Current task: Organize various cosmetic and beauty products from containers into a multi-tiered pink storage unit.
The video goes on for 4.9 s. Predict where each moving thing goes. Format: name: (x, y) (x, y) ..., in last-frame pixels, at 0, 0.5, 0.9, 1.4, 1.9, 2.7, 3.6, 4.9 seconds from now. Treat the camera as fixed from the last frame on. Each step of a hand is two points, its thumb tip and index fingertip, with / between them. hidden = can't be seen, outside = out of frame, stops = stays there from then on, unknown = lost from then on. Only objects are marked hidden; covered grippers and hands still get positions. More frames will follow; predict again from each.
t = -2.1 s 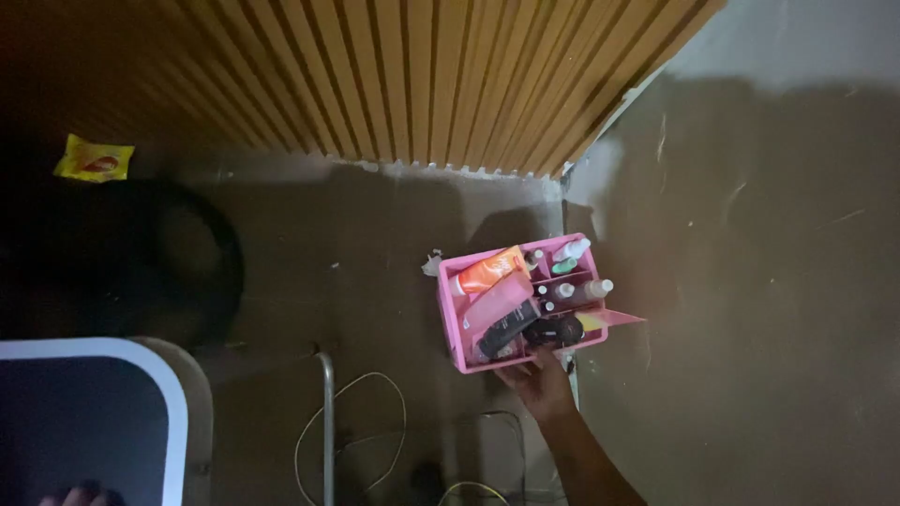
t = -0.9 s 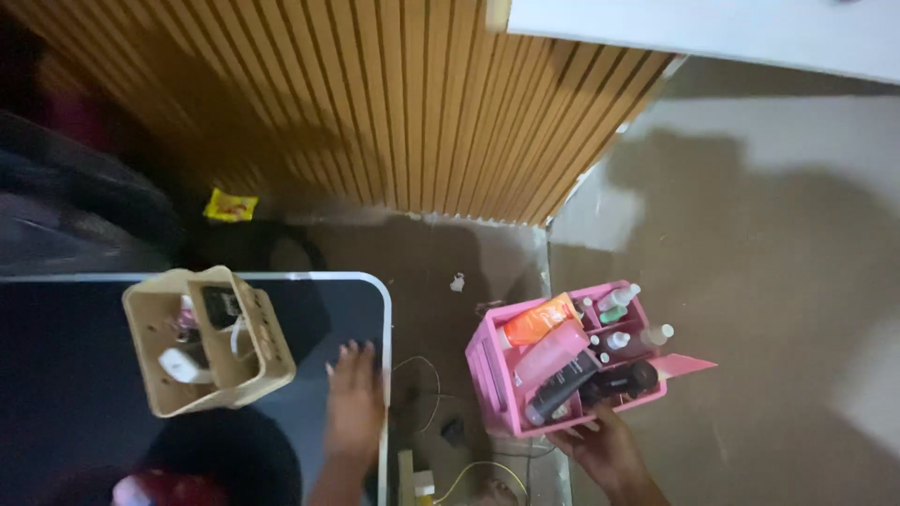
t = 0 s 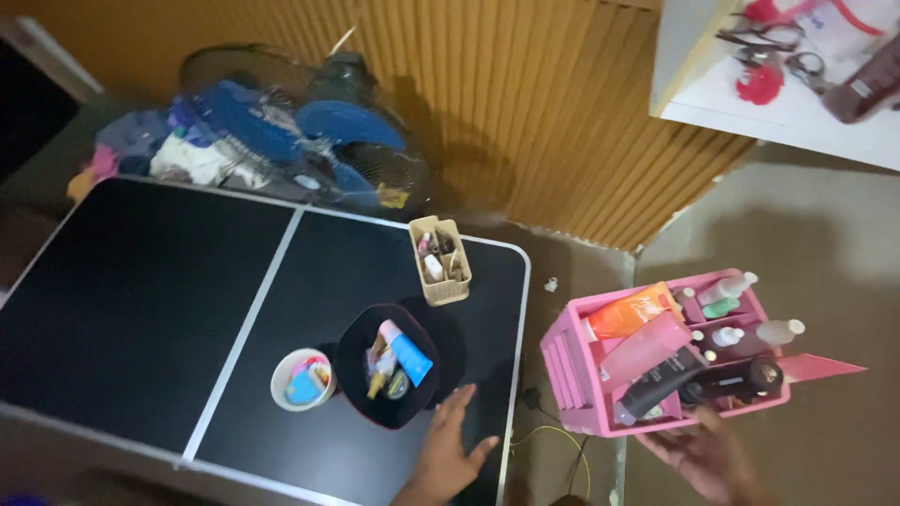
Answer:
pink storage organizer: (661, 354) (536, 374) (491, 376) (417, 367) (377, 353) (378, 343) stops
black and red bowl of cosmetics: (387, 365) (387, 365) (387, 361) (329, 293) (244, 304) (231, 296) stops
bunch of orange, pink and black tubes: (644, 351) (644, 351) (644, 351) (644, 351) (644, 351) (644, 351) (300, 340) (323, 319)
black cylindrical bottle: (734, 379) (734, 379) (734, 379) (734, 379) (734, 379) (734, 379) (317, 365) (460, 376)
left hand: (490, 437)/(470, 388) (370, 417)/(331, 432) (360, 379)/(361, 371) (295, 289)/(298, 283) (229, 362)/(224, 352) (318, 391)/(323, 407) (353, 397)/(315, 322) (361, 361)/(341, 310)
right hand: (679, 411)/(670, 394) (567, 414)/(566, 402) (507, 419)/(504, 410) (423, 414)/(427, 400) (385, 394)/(388, 386) (449, 387)/(470, 356) (371, 389)/(382, 358) (503, 383)/(514, 381)

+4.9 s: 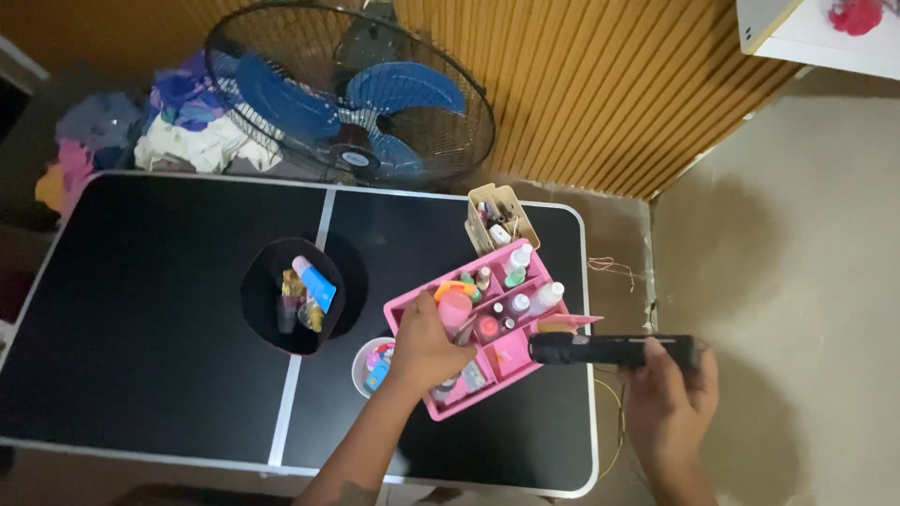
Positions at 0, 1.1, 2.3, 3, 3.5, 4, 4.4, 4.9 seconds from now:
bunch of orange, pink and black tubes: (454, 309) (289, 366) hidden (372, 295) stops
black cylindrical bottle: (613, 350) (549, 350) hidden (406, 271) stops
clear plastic drawer: hidden hidden hidden hidden (496, 384) (512, 406) (518, 410) (511, 415)
left hand: (480, 347)/(440, 296) (329, 365)/(287, 342) (405, 312)/(403, 289) (404, 341)/(402, 319) (416, 343)/(409, 353) (409, 347)/(410, 366) stops
right hand: (646, 350)/(659, 347) (561, 350)/(579, 328) (401, 281)/(402, 285) (561, 364)/(559, 362) (500, 384)/(506, 370) (524, 425)/(524, 414) (537, 441)/(534, 429) (524, 449)/(528, 450)

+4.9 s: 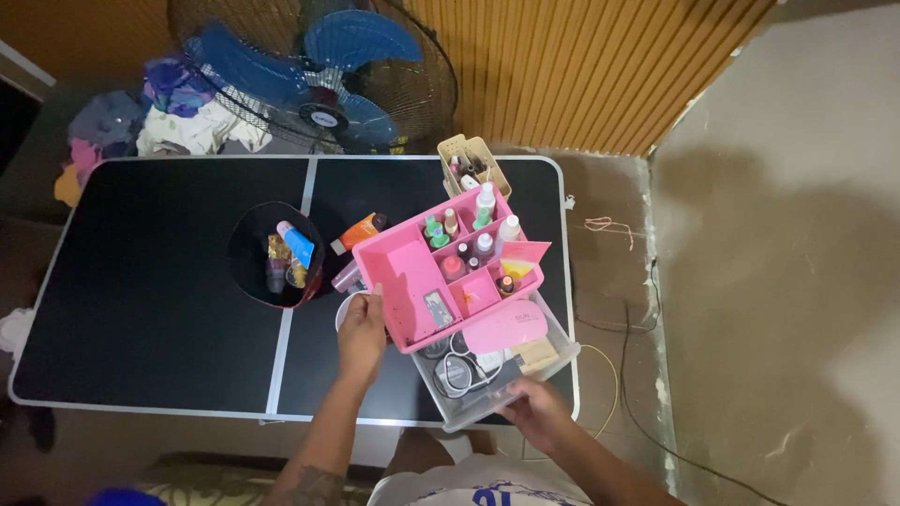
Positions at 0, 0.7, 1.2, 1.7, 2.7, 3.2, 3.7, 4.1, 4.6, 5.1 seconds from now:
pink storage organizer: (447, 268) (453, 268) (454, 272) (461, 276) (461, 277) (463, 281) (463, 279) (467, 278) (471, 283) (475, 282)
clear plastic drawer: (495, 358) (510, 356) (503, 363) (495, 378) (512, 388) (519, 395) (493, 396) (480, 400) (491, 409) (507, 407)
left hand: (378, 287)/(386, 306) (382, 292)/(393, 317) (380, 300)/(394, 313) (382, 298)/(394, 305) (389, 287)/(394, 301) (391, 287)/(395, 302) (385, 289)/(393, 296) (391, 287)/(400, 296) (401, 275)/(401, 289) (402, 278)/(405, 293)
right hand: (508, 390)/(512, 390) (528, 383)/(519, 367) (507, 397)/(505, 365) (506, 411)/(504, 384) (554, 403)/(564, 392) (569, 412)/(568, 402) (542, 422)/(548, 408) (507, 433)/(527, 410) (524, 436)/(555, 416) (545, 427)/(571, 406)

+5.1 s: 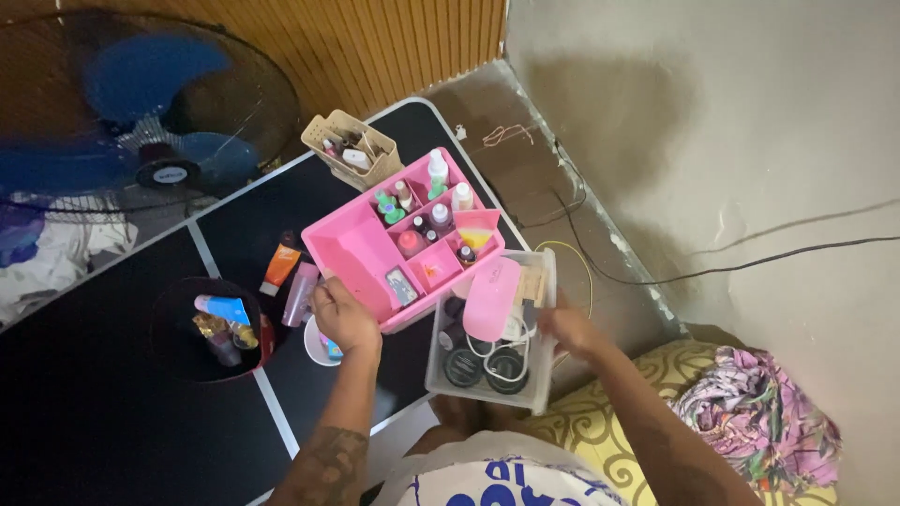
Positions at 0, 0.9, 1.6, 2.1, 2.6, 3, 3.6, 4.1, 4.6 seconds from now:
clear plastic drawer: (492, 327) (476, 342) (475, 345) (468, 346) (472, 347) (468, 346) (464, 353) (460, 359) (467, 361)
left hand: (333, 276)/(346, 288) (337, 282)/(351, 292) (347, 289)/(338, 304) (387, 349)/(388, 344) (388, 340)/(401, 347) (388, 335)/(376, 349) (390, 334)/(379, 346) (390, 348)/(383, 344) (404, 357)/(392, 356)
right hand: (530, 321)/(543, 293) (493, 351)/(498, 342) (505, 351)/(513, 327) (560, 294)/(544, 289) (491, 272)/(490, 278) (505, 288)/(508, 288) (496, 294)/(503, 288) (503, 320)/(509, 293) (471, 314)/(483, 281)

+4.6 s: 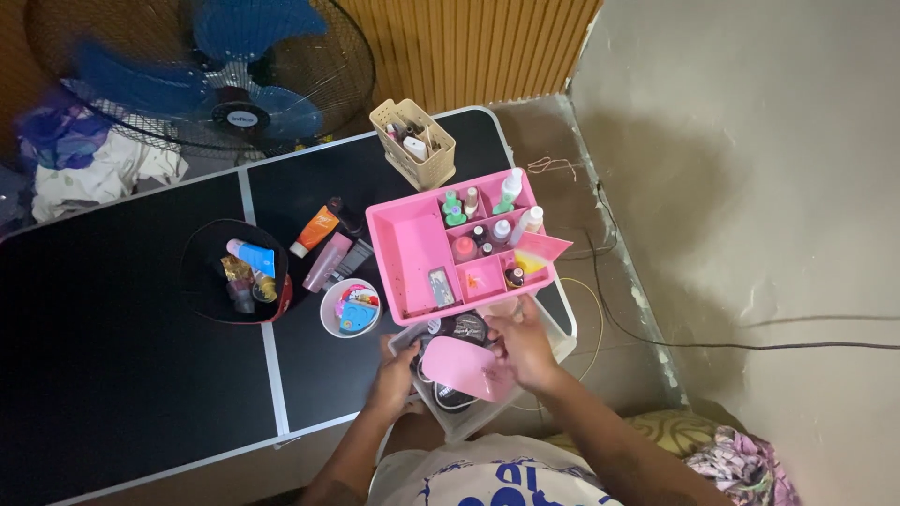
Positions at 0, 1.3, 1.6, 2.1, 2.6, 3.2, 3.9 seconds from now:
pink storage organizer: (458, 247) (466, 254) (467, 254) (469, 253) (467, 257) (462, 262) (463, 270)
clear plastic drawer: (478, 365) (483, 371) (488, 373) (496, 378) (522, 373) (539, 359) (541, 363)
left hand: (418, 346)/(405, 342) (421, 334)/(410, 342) (422, 339)/(405, 339) (427, 371)/(417, 374) (470, 412)/(463, 388) (491, 377)/(463, 388) (411, 232)/(396, 230)
right hand: (494, 320)/(511, 293) (482, 309)/(493, 316) (484, 302)/(495, 309) (479, 302)/(495, 317) (494, 320)/(502, 310) (585, 354)/(580, 346) (591, 356)/(591, 341)

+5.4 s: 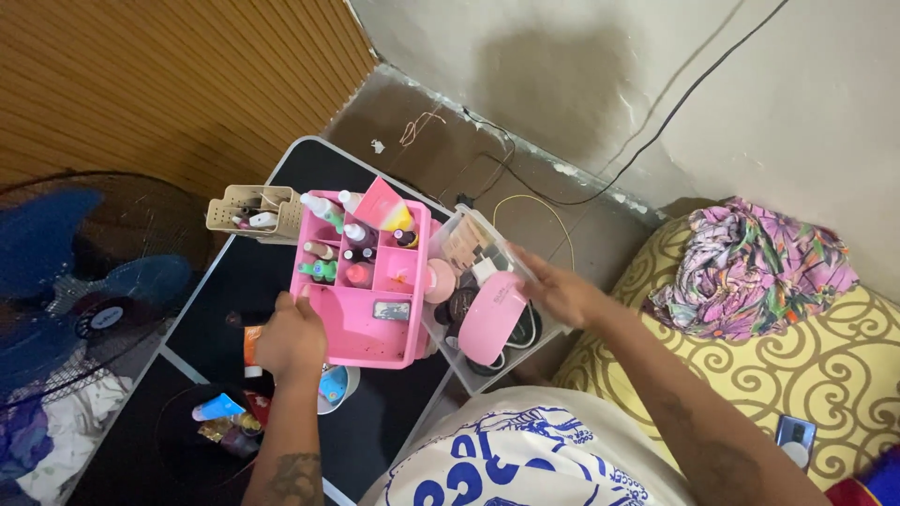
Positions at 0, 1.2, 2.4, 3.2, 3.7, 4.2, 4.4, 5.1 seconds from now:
clear plastic drawer: (491, 301) (477, 317) (482, 309) (488, 312) (487, 314) (483, 317) (483, 323) (595, 287)
round peach compact jar: (437, 281) (437, 281) hidden hidden (457, 294) (393, 334) (383, 352) (290, 424)
left hand: (299, 300)/(293, 307) (416, 290)/(395, 284) (431, 284)/(430, 283) (435, 301)/(439, 286) (446, 314)/(456, 261) (420, 354)/(366, 308) (409, 371)/(350, 331) (314, 428)/(270, 416)
right hand: (519, 278)/(509, 245) (510, 307)/(497, 267) (509, 299)/(496, 259) (515, 301)/(508, 259) (507, 302)/(512, 266) (515, 306)/(518, 282) (525, 312)/(528, 302) (655, 330)/(654, 303)

